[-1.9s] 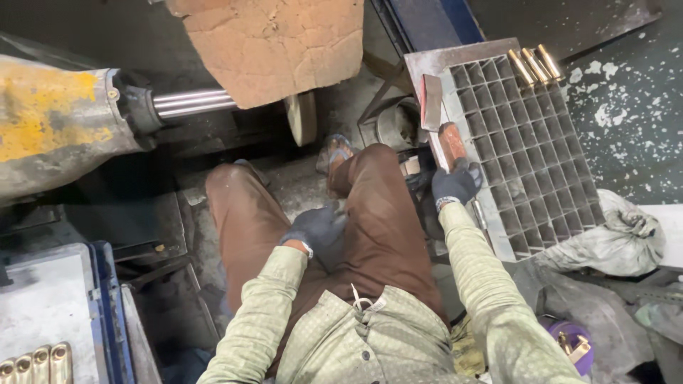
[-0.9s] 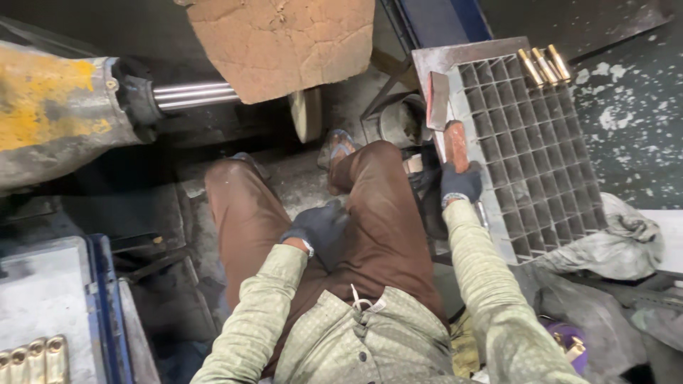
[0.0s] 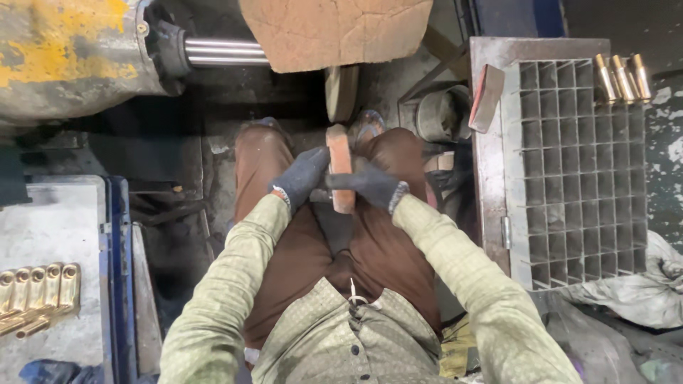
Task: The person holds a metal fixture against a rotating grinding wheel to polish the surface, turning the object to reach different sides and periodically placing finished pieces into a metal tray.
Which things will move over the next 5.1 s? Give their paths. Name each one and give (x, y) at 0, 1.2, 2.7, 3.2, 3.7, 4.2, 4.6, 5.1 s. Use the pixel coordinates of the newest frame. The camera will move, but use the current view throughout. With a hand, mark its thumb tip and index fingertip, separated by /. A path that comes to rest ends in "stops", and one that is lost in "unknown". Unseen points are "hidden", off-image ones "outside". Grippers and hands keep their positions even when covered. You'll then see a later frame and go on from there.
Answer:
reddish polishing compound bar: (340, 169) (488, 142) (473, 166) stops
L-shaped brass fixture: (51, 297) (51, 297) (51, 297) (139, 185) (349, 162) (354, 144) (351, 134) (358, 217)
left hand: (330, 150)/(341, 156) (162, 224)/(122, 200) (3, 291)/(8, 298) (106, 215)/(104, 217) (281, 128)/(309, 144) (274, 115)/(332, 125) (285, 104)/(328, 123) (291, 196)/(305, 207)
right hand: (335, 180)/(331, 172) (474, 151)/(520, 142) (326, 154)/(334, 149) (290, 204)/(296, 149) (333, 176)/(333, 155) (333, 151)/(333, 145) (332, 128)/(330, 131) (336, 227)/(346, 201)

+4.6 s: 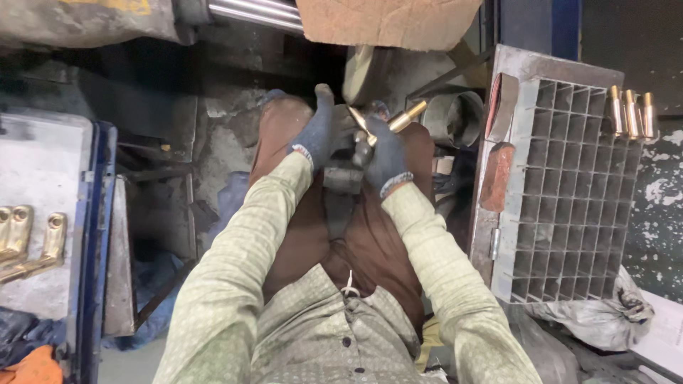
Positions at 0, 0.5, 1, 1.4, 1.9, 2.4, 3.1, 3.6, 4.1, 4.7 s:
L-shaped brass fixture: (382, 127) (385, 213) (391, 159) (394, 121) (372, 123) (373, 122) (361, 119) (363, 205) (364, 164) (374, 148)
left hand: (324, 85)/(360, 112) (327, 182)/(336, 195) (342, 148)/(353, 151) (354, 113)/(364, 118) (342, 104)/(346, 112) (343, 102)/(349, 115) (334, 93)/(344, 113) (343, 147)/(354, 160) (370, 132)/(373, 129) (348, 133)/(359, 116)
right hand: (371, 118)/(367, 121) (368, 220)/(383, 195) (401, 170)/(406, 157) (402, 133)/(403, 125) (388, 124)/(387, 118) (393, 121)/(391, 117) (381, 117)/(379, 125) (388, 212)/(387, 207) (393, 159)/(379, 161) (410, 132)/(391, 140)

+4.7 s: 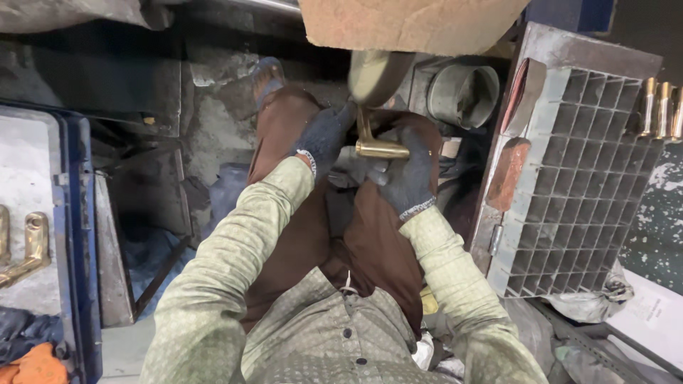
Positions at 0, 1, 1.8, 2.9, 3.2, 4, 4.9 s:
L-shaped brass fixture: (370, 142) (364, 133) (367, 202) (385, 136) (373, 124) (372, 121) (379, 249)
left hand: (342, 126)/(355, 107) (343, 132)/(343, 127) (380, 224)/(377, 193) (344, 69)/(366, 77) (323, 63)/(360, 77) (339, 69)/(360, 104) (336, 196)/(359, 178)
right hand: (409, 129)/(389, 137) (363, 138)/(371, 127) (372, 205)/(357, 197) (356, 126)/(352, 133) (356, 103)/(351, 109) (359, 98)/(354, 104) (331, 258)/(332, 250)

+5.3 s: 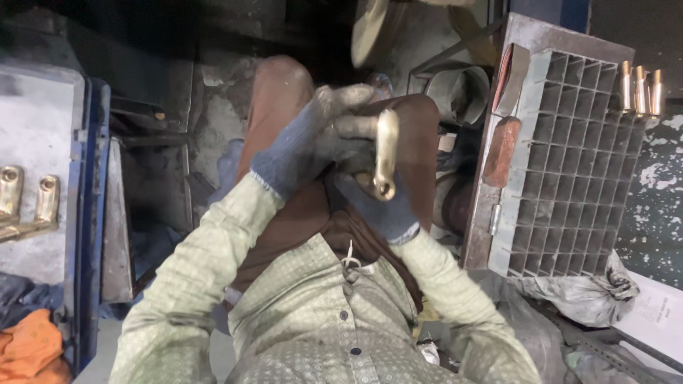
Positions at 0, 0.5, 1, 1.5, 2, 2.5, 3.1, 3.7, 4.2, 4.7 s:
L-shaped brass fixture: (385, 160) (365, 98) (365, 94) (367, 101) (366, 95) (373, 141) (391, 76) (383, 82) (377, 156) (374, 83)
left hand: (332, 99)/(368, 96) (323, 43)/(352, 55) (325, 37)/(351, 45) (312, 53)/(345, 63) (320, 56)/(346, 62) (380, 118)/(390, 113) (370, 73)/(379, 80) (369, 76)/(373, 85) (337, 97)/(370, 112) (300, 66)/(333, 67)
right hand: (341, 182)/(343, 171) (341, 121)/(345, 119) (347, 115)/(344, 114) (347, 134)/(356, 132) (347, 117)/(353, 122) (347, 182)/(346, 174) (381, 91)/(396, 87) (378, 102)/(386, 90) (380, 211)/(375, 200) (363, 102)/(364, 97)

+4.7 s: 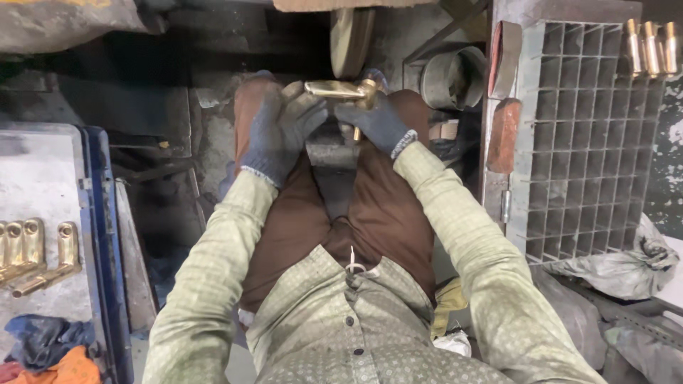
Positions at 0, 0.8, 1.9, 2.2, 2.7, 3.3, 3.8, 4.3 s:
L-shaped brass fixture: (348, 93) (365, 93) (312, 136) (336, 128) (338, 129) (370, 126) (365, 90) (357, 90)
short steel rod: (506, 205) (506, 205) (519, 204) (522, 204) (389, 171) (410, 133) (400, 94) (393, 92)
left hand: (270, 89)/(304, 84) (283, 87)/(301, 78) (316, 125)/(330, 121) (348, 139)/(346, 121) (320, 117)/(332, 117) (326, 92)/(334, 80) (324, 62)/(332, 59) (321, 61)/(329, 65)
right hand: (339, 113)/(341, 107) (352, 111)/(351, 107) (503, 192)/(522, 190) (513, 199)/(513, 204) (392, 171)/(394, 152) (406, 140)/(411, 123) (396, 101)/(399, 90) (401, 85)/(396, 90)

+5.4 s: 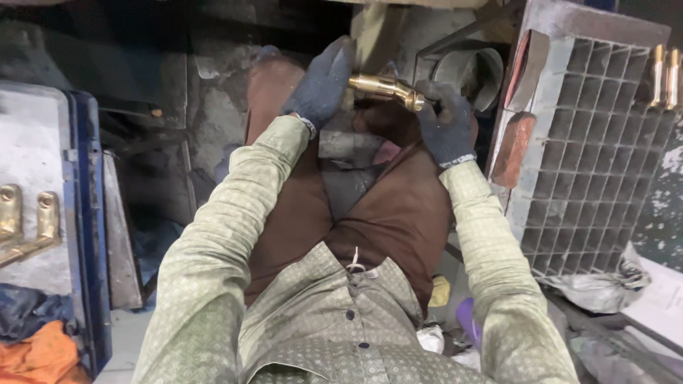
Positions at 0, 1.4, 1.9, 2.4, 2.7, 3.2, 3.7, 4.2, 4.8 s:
L-shaped brass fixture: (387, 90) (372, 87) (373, 85) (367, 83) (378, 85) (383, 92) (382, 95) (375, 93) (357, 98)
short steel rod: (426, 102) (408, 95) (405, 91) (400, 88) (411, 89) (411, 92) (407, 90) (400, 89) (407, 112)
left hand: (348, 50)/(349, 36) (342, 48)/(348, 52) (342, 49)/(347, 51) (333, 47)/(335, 43) (345, 47)/(350, 50) (345, 51)/(350, 53) (341, 52)/(348, 56) (332, 49)/(340, 58) (327, 54)/(335, 46)
right hand: (421, 103)/(428, 86) (410, 94)/(410, 95) (415, 86)/(417, 90) (412, 73)/(411, 85) (406, 88)/(409, 84) (415, 80)/(418, 88) (419, 69)/(412, 87) (410, 64)/(407, 87) (406, 114)/(401, 103)

